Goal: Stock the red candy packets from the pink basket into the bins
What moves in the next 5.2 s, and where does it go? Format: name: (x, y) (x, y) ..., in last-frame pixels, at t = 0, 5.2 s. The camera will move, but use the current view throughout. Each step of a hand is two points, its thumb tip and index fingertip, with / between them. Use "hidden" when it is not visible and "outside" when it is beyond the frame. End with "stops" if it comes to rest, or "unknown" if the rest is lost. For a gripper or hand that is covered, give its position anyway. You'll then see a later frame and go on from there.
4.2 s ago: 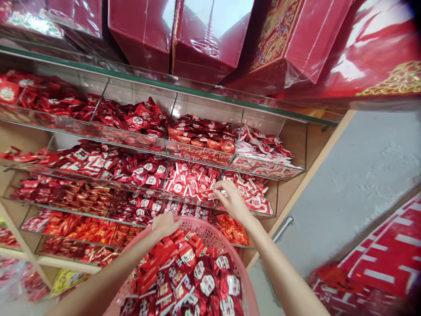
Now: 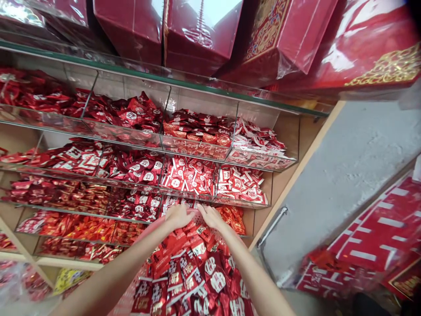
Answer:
pink plastic basket of candy packets: (185, 274) (162, 269)
left hand: (194, 211)/(188, 212) (156, 212)/(153, 218)
right hand: (199, 205)/(199, 212) (232, 255)/(239, 244)

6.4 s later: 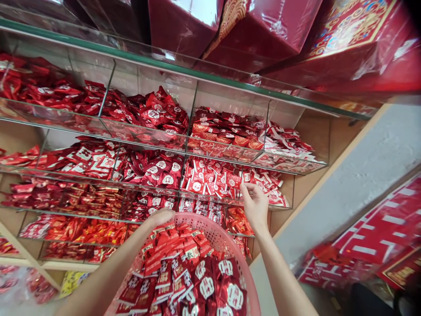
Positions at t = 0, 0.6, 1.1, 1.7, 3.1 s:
pink plastic basket of candy packets: (183, 276) (183, 277) (187, 265) (186, 255) (178, 293)
red and white candy packet: (235, 184) (164, 297) hidden hidden hidden
red and white candy packet: hidden hidden hidden (219, 182) (196, 251)
right hand: (243, 186)/(240, 187) (165, 284)/(163, 287) unknown

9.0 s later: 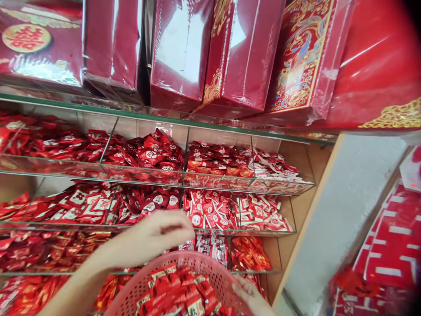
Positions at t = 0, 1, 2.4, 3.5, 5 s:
pink plastic basket of candy packets: (179, 298) (185, 312) outside outside outside
right hand: (236, 285)/(225, 278) (236, 281)/(226, 277) (220, 227)/(225, 207) unknown

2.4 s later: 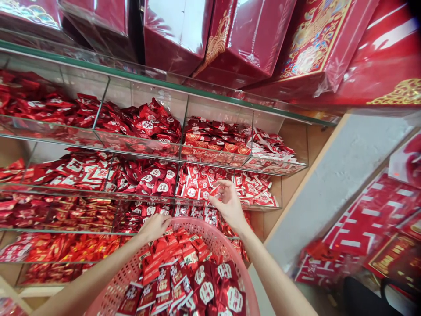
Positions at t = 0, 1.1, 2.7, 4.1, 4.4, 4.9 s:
pink plastic basket of candy packets: (176, 281) (178, 275) (178, 268) (178, 272) (178, 270) (178, 268)

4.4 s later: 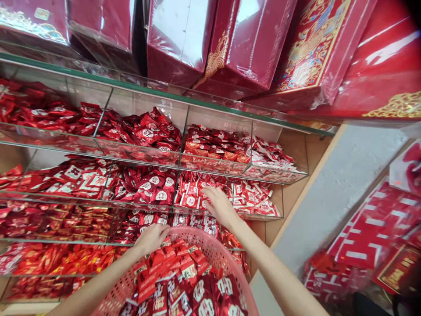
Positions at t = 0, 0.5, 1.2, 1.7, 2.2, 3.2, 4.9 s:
pink plastic basket of candy packets: (175, 286) (175, 283) (174, 291) (169, 298) (171, 298) (170, 300) (174, 293)
red and white candy packet: hidden (205, 202) (211, 209) (185, 276) hidden hidden hidden
right hand: (206, 201)/(198, 192) (207, 197)/(204, 190) (220, 217)/(213, 213) (193, 277)/(190, 277) outside (191, 239)/(191, 242) outside

